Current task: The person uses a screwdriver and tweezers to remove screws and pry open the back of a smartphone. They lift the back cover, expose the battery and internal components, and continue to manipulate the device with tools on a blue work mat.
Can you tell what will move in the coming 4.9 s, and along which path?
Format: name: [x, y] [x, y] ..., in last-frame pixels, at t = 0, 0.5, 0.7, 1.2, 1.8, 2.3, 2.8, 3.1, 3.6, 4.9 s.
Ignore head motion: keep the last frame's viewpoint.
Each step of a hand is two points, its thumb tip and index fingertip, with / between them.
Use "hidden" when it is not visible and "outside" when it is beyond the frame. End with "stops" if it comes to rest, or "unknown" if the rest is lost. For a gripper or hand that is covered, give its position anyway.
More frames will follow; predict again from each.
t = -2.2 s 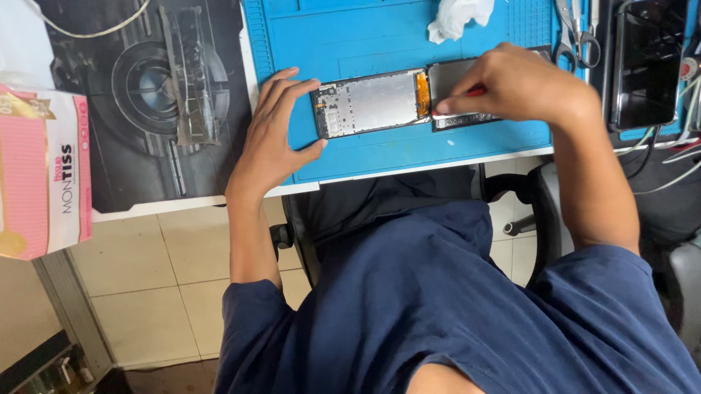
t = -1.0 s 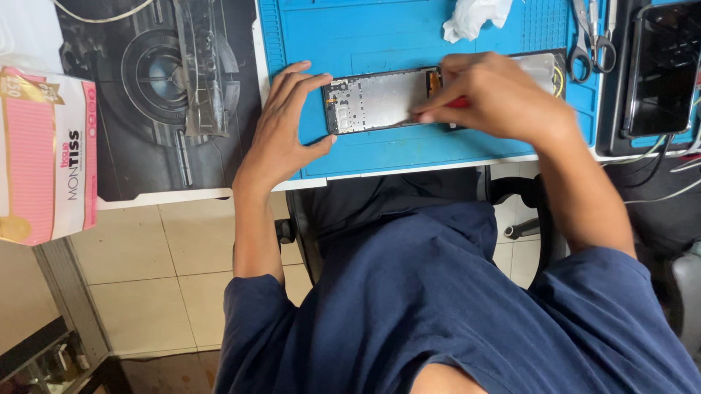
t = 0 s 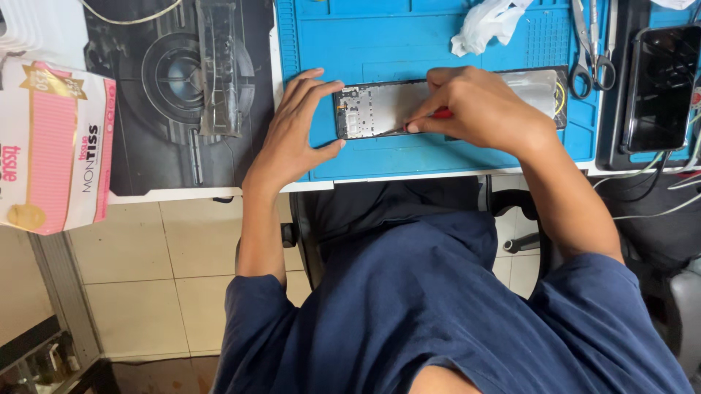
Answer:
red-handled screwdriver: [436, 115] [398, 146] [391, 161] [364, 152] [387, 160] [384, 119] [383, 132] [384, 132] [372, 121] [368, 138]
right hand: [412, 132]/[408, 120] [375, 147]/[375, 135] [373, 156]/[374, 146] [360, 153]/[361, 140] [375, 156]/[366, 140] [377, 121]/[368, 101] [370, 127]/[363, 110] [371, 127]/[364, 110] [368, 119]/[360, 102] [367, 142]/[363, 124]

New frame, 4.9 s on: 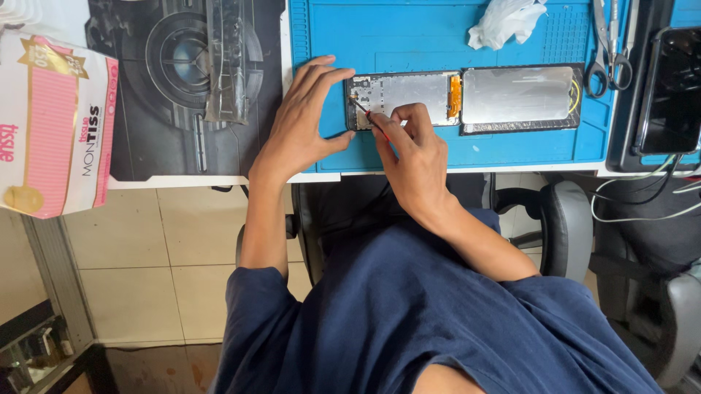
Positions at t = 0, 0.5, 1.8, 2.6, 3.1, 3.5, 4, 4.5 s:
red-handled screwdriver: [379, 128] [374, 122] [434, 113] [506, 85] [521, 74] [524, 75] [527, 76] [530, 81]
left hand: [352, 138]/[352, 74] [351, 138]/[352, 74] [353, 138]/[354, 72] [362, 140]/[356, 71] stops
right hand: [377, 132]/[375, 113] [376, 135]/[374, 118] [419, 110]/[421, 91] [480, 90]/[485, 69] [495, 81]/[499, 70] [498, 80]/[505, 71] [497, 83]/[504, 72] [496, 90]/[502, 73]

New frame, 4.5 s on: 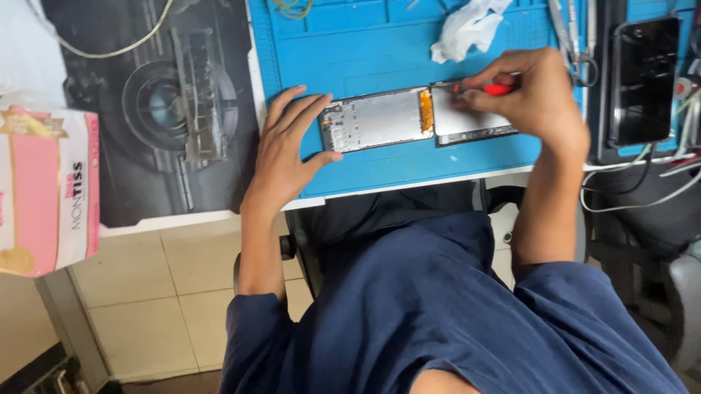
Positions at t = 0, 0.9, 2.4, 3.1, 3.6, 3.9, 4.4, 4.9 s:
red-handled screwdriver: [491, 89] [501, 87] [551, 74] [552, 29] stops
crumpled white tissue: [466, 32] [466, 32] [465, 36] outside [478, 14] hidden hidden hidden
white paper slip: hidden hidden [619, 1] outside [615, 17] [615, 17] [615, 17] hidden
left hand: [344, 161]/[328, 95] [339, 161]/[327, 95] [447, 22]/[437, 12] [506, 44]/outside [364, 143]/[342, 57] [342, 173]/[321, 80] [329, 166]/[311, 83] [327, 164]/[300, 81]
right hand: [464, 97]/[467, 80] [481, 90]/[479, 75] [545, 75]/[559, 78] outside unknown

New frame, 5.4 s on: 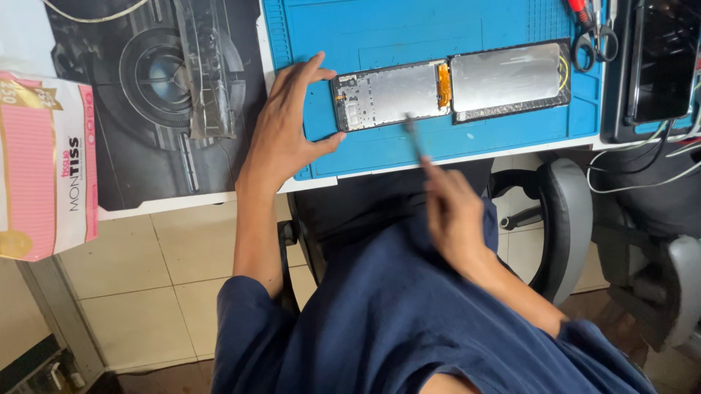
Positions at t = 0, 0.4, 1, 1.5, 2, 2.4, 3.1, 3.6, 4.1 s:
small dark cleaning brush: [419, 147] [386, 153] [377, 133] [407, 117] [439, 101] [417, 113] [381, 133] [375, 153] [385, 126]
left hand: [342, 138]/[321, 50] [339, 139]/[323, 52] [343, 140]/[324, 57] [334, 141]/[324, 57] [320, 136]/[326, 56] [333, 137]/[328, 60] [324, 131]/[329, 60] stops
right hand: [424, 187]/[415, 160] [416, 176]/[405, 150] [409, 151]/[397, 128] [421, 154]/[412, 132] [437, 147]/[433, 131] [435, 164]/[428, 138] [397, 171]/[386, 146] [404, 164]/[389, 142] [408, 161]/[393, 141]

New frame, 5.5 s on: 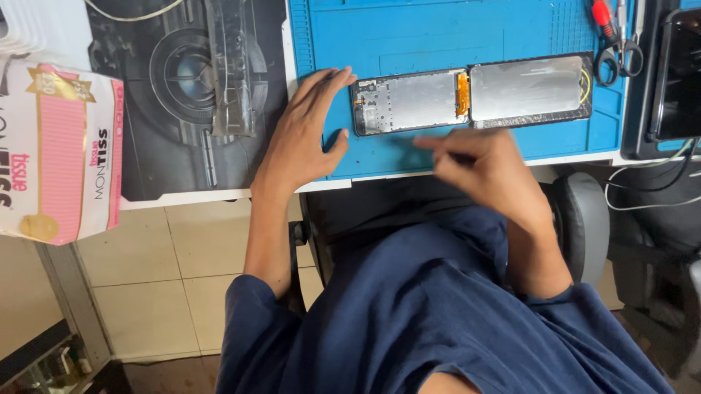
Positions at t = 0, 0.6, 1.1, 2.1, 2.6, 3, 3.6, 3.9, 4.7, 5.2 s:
small dark cleaning brush: [405, 139] [421, 131] [391, 172] [458, 149] [423, 138] [374, 165] [384, 141] [386, 155] [385, 68] [382, 63]
left hand: [341, 135]/[346, 68] [350, 135]/[347, 69] [357, 141]/[346, 69] [356, 142]/[346, 73] [351, 140]/[346, 72] [343, 131]/[343, 69] [344, 125]/[347, 73] [343, 125]/[347, 74] [361, 128]/[318, 48] [360, 128]/[320, 49]
right hand: [431, 156]/[418, 129] [434, 166]/[423, 145] [426, 197]/[423, 171] [454, 186]/[451, 162] [434, 180]/[428, 161] [414, 179]/[405, 155] [410, 168]/[397, 145] [414, 166]/[401, 150] [420, 57]/[407, 51] [420, 57]/[408, 55]

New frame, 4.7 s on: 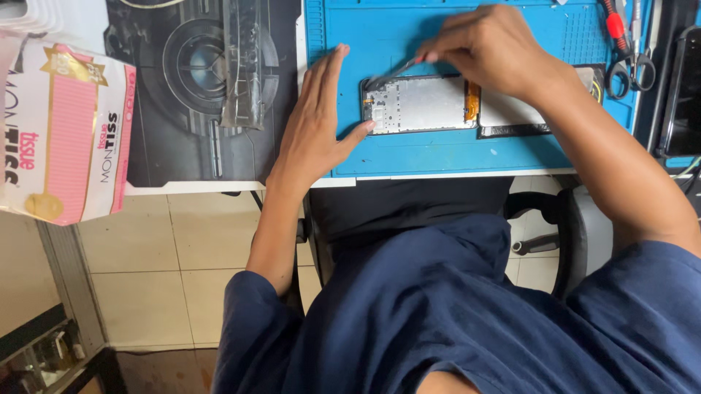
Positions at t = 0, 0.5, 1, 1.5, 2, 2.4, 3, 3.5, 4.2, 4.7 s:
small dark cleaning brush: [402, 68] [400, 62] [400, 64] [398, 54] [403, 83] [408, 86] [444, 57] [449, 75] [499, 59] [465, 56]
left hand: [374, 125]/[338, 44] [374, 126]/[339, 44] [375, 126]/[339, 44] [373, 127]/[341, 45] [375, 127]/[341, 45] [373, 128]/[342, 44] [372, 125]/[339, 43] [372, 125]/[342, 44] [376, 142]/[361, 62] [378, 142]/[360, 59]
right hand: [437, 58]/[425, 51] [438, 59]/[426, 55] [422, 68]/[425, 55] [418, 69]/[425, 58] [420, 75]/[425, 63] [423, 88]/[431, 78] [455, 75]/[467, 68] [460, 85]/[472, 78] [522, 52]/[527, 43] [486, 54]/[494, 45]

